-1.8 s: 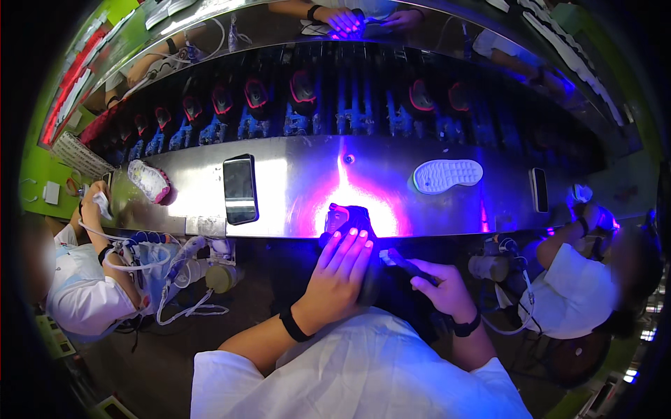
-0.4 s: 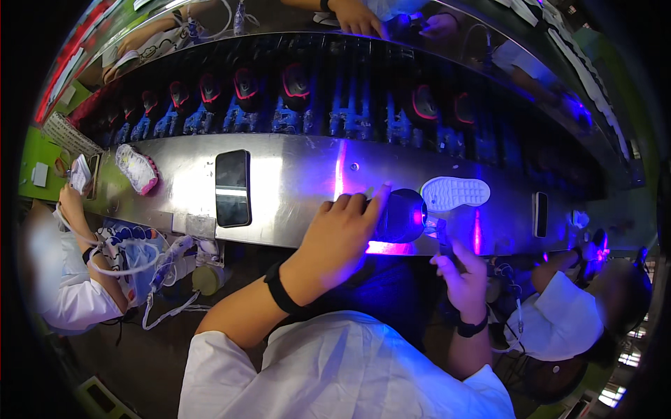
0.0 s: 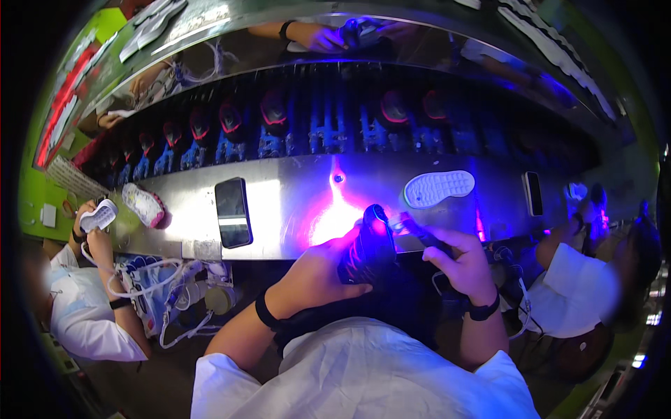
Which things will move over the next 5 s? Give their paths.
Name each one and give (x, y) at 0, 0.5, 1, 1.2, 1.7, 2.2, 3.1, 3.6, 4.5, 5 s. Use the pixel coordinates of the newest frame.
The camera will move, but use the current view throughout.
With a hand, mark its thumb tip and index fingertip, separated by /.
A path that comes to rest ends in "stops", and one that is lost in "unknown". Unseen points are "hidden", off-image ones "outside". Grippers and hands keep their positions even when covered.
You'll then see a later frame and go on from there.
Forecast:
black glue brush with hose: (424, 235) (438, 256) (423, 258) (427, 275) (440, 286) (432, 274) (424, 242) (460, 247) (444, 259) (464, 242)
black shoe with red trim: (369, 253) (384, 270) (378, 264) (366, 251) (369, 255) (374, 269) (376, 263) (372, 246) (355, 242) (318, 148)
left hand: (367, 292)/(365, 227) (396, 306)/(395, 263) (385, 281)/(386, 252) (372, 266)/(367, 237) (375, 258)/(374, 249) (347, 263)/(370, 267) (360, 267)/(380, 247) (375, 260)/(396, 237) (366, 262)/(393, 264) (319, 161)/(303, 130)
right hand: (426, 252)/(423, 226) (441, 275)/(439, 251) (426, 279)/(422, 256) (433, 288)/(426, 265) (443, 300)/(443, 280) (444, 291)/(442, 268) (421, 257)/(424, 234) (458, 264)/(462, 239) (450, 281)/(446, 253) (458, 268)/(459, 243)

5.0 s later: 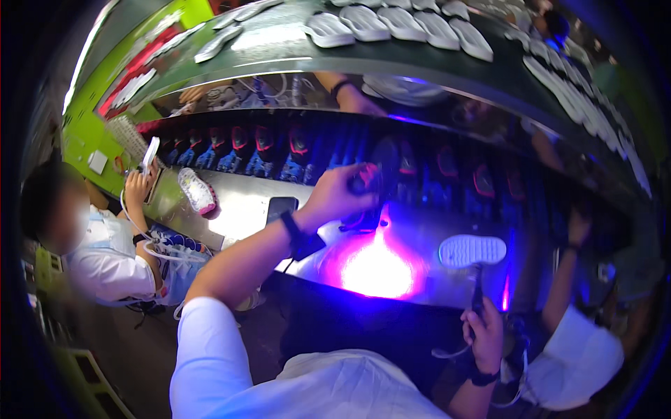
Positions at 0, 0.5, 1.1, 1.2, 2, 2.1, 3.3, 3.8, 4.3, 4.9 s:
black glue brush with hose: (478, 293) (487, 280) (477, 272) (478, 269) (505, 279) (502, 279) (386, 307) (390, 301) (408, 332) (439, 323)
black shoe with red trim: (372, 186) (328, 143) (313, 141) stops
black shoe with red trim: (407, 159) (407, 159) (379, 154) (375, 150) (342, 144) stops
black shoe with red trim: (446, 160) (446, 160) (446, 160) (446, 160) (411, 228) (401, 262) (353, 308) (356, 306) (365, 303) (395, 287)
left hand: (373, 199)/(364, 169) (361, 128)/(354, 126) (389, 133)/(382, 131) (388, 126)/(382, 122) (424, 252)/(418, 219) (407, 282)/(412, 259) (344, 330)/(349, 310) (346, 327)/(353, 308) (378, 329)/(377, 299) (412, 303)/(407, 271)
right hand: (468, 314)/(474, 294) (478, 303)/(487, 285) (468, 290)/(475, 273) (471, 289)/(478, 271) (502, 295)/(507, 279) (500, 293)/(505, 276) (384, 319)/(386, 303) (390, 314)/(392, 298) (408, 346)/(407, 328) (436, 336)/(443, 317)

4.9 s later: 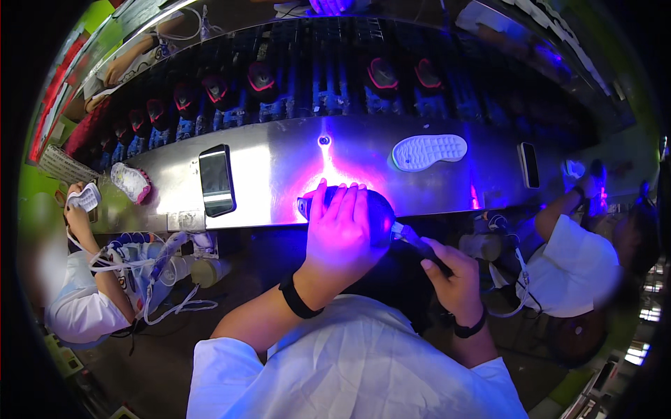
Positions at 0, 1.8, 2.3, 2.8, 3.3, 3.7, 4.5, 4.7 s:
black glue brush with hose: (421, 246) (404, 211) (434, 250) (443, 237) (418, 211) (421, 220) (447, 166) (447, 166)
black shoe with red trim: (356, 215) (360, 227) (363, 217) (375, 233) (360, 226) (358, 214) (423, 228) (426, 236)
left hand: (382, 229)/(364, 189) (360, 236)/(362, 213) (366, 220)/(359, 199) (358, 214)/(380, 227) (333, 213)/(370, 235) (351, 217)/(397, 251) (381, 204)/(414, 204) (381, 212)/(416, 215)
right hand: (422, 263)/(424, 238) (409, 235)/(406, 212) (440, 269)/(435, 247) (456, 257)/(453, 230) (432, 229)/(426, 201) (427, 232)/(426, 208) (467, 257)/(495, 264) (463, 277)/(480, 285)

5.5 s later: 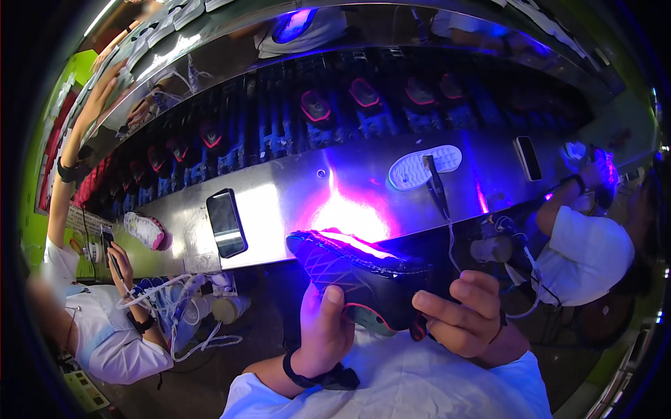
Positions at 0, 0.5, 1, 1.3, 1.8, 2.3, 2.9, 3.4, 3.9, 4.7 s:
black glue brush with hose: (436, 184) (436, 184) (436, 184) (436, 184) (431, 193) (437, 249) (409, 257) (422, 187) (431, 176) (448, 179)
black shoe with red trim: (362, 278) (353, 270) (370, 266) (368, 260) (346, 276) (343, 254) (269, 202) (209, 144) (221, 137) (240, 126)
black shoe with red trim: (316, 106) (316, 106) (316, 106) (316, 106) (316, 106) (316, 106) (316, 106) (316, 106) (263, 82) hidden
black shoe with red trim: (364, 93) (364, 93) (364, 93) (364, 93) (364, 93) (364, 93) (364, 93) (364, 93) (364, 93) (378, 156)
left hand: (321, 285)/(354, 261) (339, 292)/(334, 255) (359, 275)/(353, 238) (352, 261)/(355, 235) (313, 263)/(348, 254) (319, 253)/(338, 229) (273, 200)/(255, 172) (238, 133)/(235, 133) (266, 91)/(262, 90) (342, 179)/(333, 151)
right hand: (430, 318)/(440, 324) (430, 311)/(442, 317) (464, 250)/(440, 231) (456, 228)/(417, 239) (435, 213)/(442, 188) (441, 264)/(434, 234) (420, 281)/(414, 255) (424, 210)/(426, 193) (430, 197)/(432, 177) (451, 202)/(449, 184)

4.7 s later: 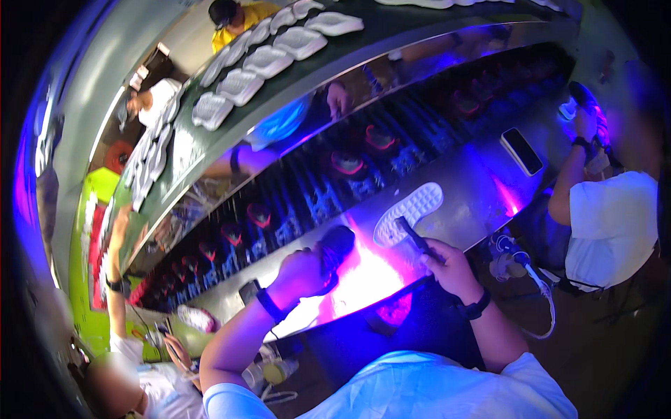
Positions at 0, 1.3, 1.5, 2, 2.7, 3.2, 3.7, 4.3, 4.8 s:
black glue brush with hose: (417, 239) (353, 328) (360, 331) (375, 348) (387, 327) (363, 301) (349, 312) (364, 329) (383, 334)
black shoe with red trim: (328, 257) (342, 339) (343, 338) (339, 335) (353, 308) (338, 295) (348, 324) (353, 335) (346, 322)
left hand: (327, 268)/(316, 246) (343, 364)/(334, 348) (345, 363)/(334, 347) (347, 353)/(332, 336) (363, 319)/(337, 297) (325, 316)/(308, 286) (344, 361)/(337, 319) (339, 355)/(345, 334) (333, 332)/(335, 312)
right hand: (421, 261)/(418, 244) (369, 333)/(366, 319) (374, 335)/(370, 321) (386, 353)/(380, 339) (403, 334)/(399, 316) (377, 313)/(373, 296) (368, 319)/(359, 300) (380, 335)/(373, 318) (400, 339)/(393, 324)

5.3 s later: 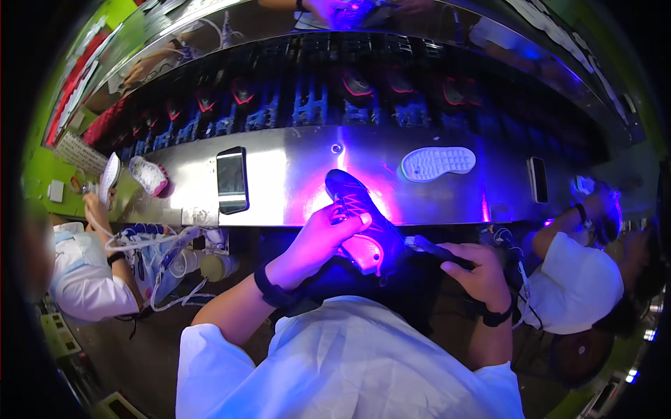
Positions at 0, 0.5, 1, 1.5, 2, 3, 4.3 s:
black glue brush with hose: (436, 251) (410, 235) (393, 223) (425, 250) (446, 203) (483, 185) (349, 212)
black shoe with red trim: (363, 223) (349, 239) (342, 232) (358, 238) (264, 98) hidden (227, 98)
black shoe with red trim: (355, 83) (355, 83) (355, 83) (355, 83) (355, 83) (346, 71) (272, 90)
black shoe with red trim: (399, 82) (399, 82) (399, 82) (399, 82) (399, 82) (399, 82) (311, 236)
left hand: (366, 219)/(365, 212) (325, 220)/(348, 226) (321, 222)/(356, 245) (332, 220)/(372, 234) (271, 77)/(261, 83) (373, 43)/(363, 41) (310, 266)/(305, 237)
right hand: (442, 268)/(440, 246) (425, 252)/(418, 226) (408, 237)/(398, 212) (416, 258)/(416, 235) (440, 231)/(445, 208) (481, 200)/(481, 191) (351, 224)/(354, 210)

